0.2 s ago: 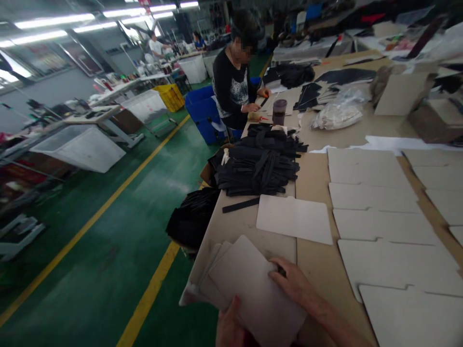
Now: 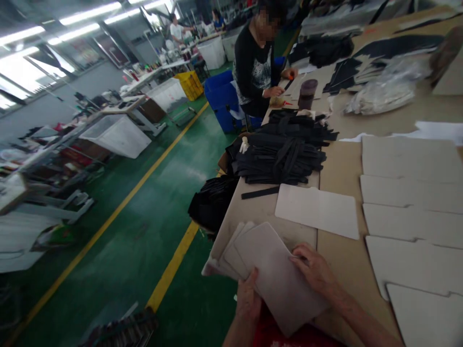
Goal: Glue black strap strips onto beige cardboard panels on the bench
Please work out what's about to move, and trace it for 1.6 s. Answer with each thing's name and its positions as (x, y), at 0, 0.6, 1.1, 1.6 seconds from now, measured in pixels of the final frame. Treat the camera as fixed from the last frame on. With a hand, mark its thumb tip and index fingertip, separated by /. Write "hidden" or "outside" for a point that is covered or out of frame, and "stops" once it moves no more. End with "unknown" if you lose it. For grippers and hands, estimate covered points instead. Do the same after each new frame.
beige cardboard panel: (280, 278) (311, 244) (315, 240) (314, 245)
beige cardboard panel: (239, 251) (247, 281) (251, 280) (263, 277)
beige cardboard panel: (242, 262) (232, 273) (235, 273) (229, 253)
left hand: (256, 268)/(252, 262) (223, 276)/(223, 274) (229, 276)/(229, 272) (234, 267)/(239, 261)
right hand: (292, 257)/(292, 260) (308, 217)/(307, 221) (298, 226)/(295, 222) (283, 265)/(284, 271)

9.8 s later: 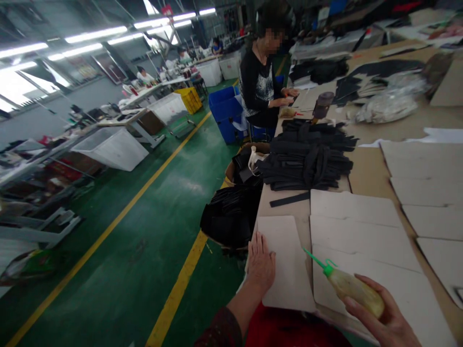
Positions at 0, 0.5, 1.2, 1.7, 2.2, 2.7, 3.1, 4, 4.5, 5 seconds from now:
glue bottle with green nozzle: (353, 291) (338, 275) (311, 291) (310, 290) (308, 289) (303, 283) (306, 288) (313, 279) (303, 233) (293, 226)
left hand: (273, 254)/(263, 237) (271, 237)/(265, 223) (268, 252)/(269, 238) (268, 253)/(269, 238) (268, 253)/(269, 238) (267, 254)/(269, 239) (267, 254)/(269, 239) (265, 252)/(268, 239) (266, 235)/(269, 223) (267, 236)/(268, 223)
right hand: (351, 293)/(356, 278) (334, 282)/(340, 267) (306, 297)/(308, 281) (305, 290)/(305, 283) (302, 289)/(304, 286) (299, 283)/(299, 279) (301, 288)/(302, 287) (304, 277)/(311, 273) (294, 231)/(304, 229) (287, 225)/(292, 223)

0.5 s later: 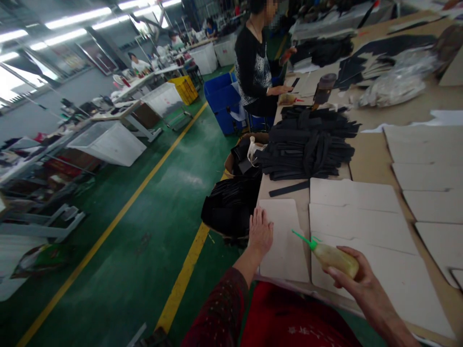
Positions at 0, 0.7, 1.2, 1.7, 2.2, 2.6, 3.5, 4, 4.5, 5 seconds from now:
glue bottle with green nozzle: (335, 259) (308, 275) (307, 274) (305, 273) (301, 268) (304, 272) (311, 264) (301, 221) (292, 215) (293, 218)
left hand: (270, 225)/(264, 212) (267, 240)/(268, 227) (267, 241)/(268, 227) (267, 241)/(268, 227) (266, 241)/(268, 227) (266, 242)/(268, 227) (264, 240)/(267, 228) (266, 224)/(268, 212) stops
right hand: (331, 266)/(338, 252) (303, 280)/(306, 266) (302, 274)/(303, 268) (300, 273)/(301, 271) (296, 268)/(297, 264) (298, 272)/(300, 272) (301, 262)/(309, 259) (292, 219)/(303, 217) (286, 214)/(290, 212) (288, 216)/(292, 215)

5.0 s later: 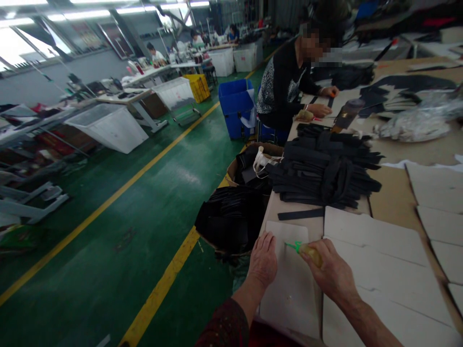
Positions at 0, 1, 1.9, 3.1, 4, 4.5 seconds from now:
glue bottle with green nozzle: (310, 254) outside outside outside outside outside
left hand: (271, 252)/(275, 237) (272, 245)/(274, 235) outside/(349, 341) outside/(348, 342) (328, 302)/(336, 290) (328, 301)/(333, 289)
right hand: (304, 251)/(308, 249) outside outside outside outside outside

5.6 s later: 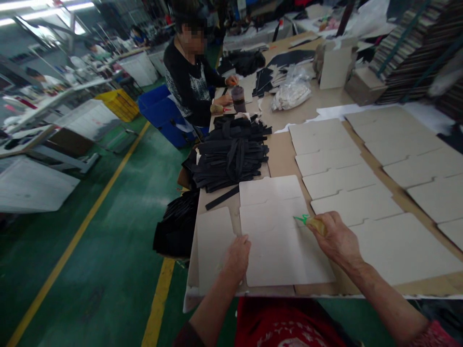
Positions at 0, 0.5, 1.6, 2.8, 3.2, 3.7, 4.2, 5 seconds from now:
glue bottle with green nozzle: (316, 227) (319, 225) (265, 229) (273, 198) (264, 197) (266, 196) (286, 184) (303, 193)
left hand: (247, 247)/(250, 245) (248, 246)/(252, 242) (249, 247)/(251, 239) (242, 221)/(246, 217) (242, 213)/(246, 212) (241, 213)/(246, 212) (240, 213)/(245, 212) (268, 209)/(274, 205)
right hand: (312, 224)/(316, 221) (314, 224)/(316, 221) (261, 229)/(264, 226) (266, 198)/(274, 195) (260, 196)/(263, 194) (262, 195)/(265, 194) (278, 183)/(287, 181) (298, 191)/(303, 190)

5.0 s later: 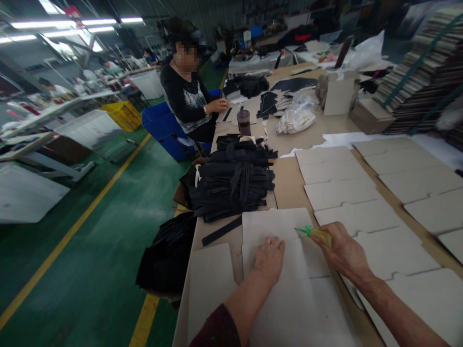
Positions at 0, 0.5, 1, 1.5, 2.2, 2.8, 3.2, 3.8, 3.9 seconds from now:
glue bottle with green nozzle: (320, 237) (326, 242) (373, 247) outside outside outside outside outside outside
left hand: (278, 252)/(283, 246) (278, 252)/(284, 245) (276, 250)/(284, 245) (318, 285)/(320, 270) outside/(394, 337) outside/(395, 341) outside/(392, 340) outside/(388, 322) outside/(379, 309)
right hand: (316, 235)/(320, 233) (321, 238)/(325, 236) (369, 243)/(379, 244) outside outside outside outside outside outside

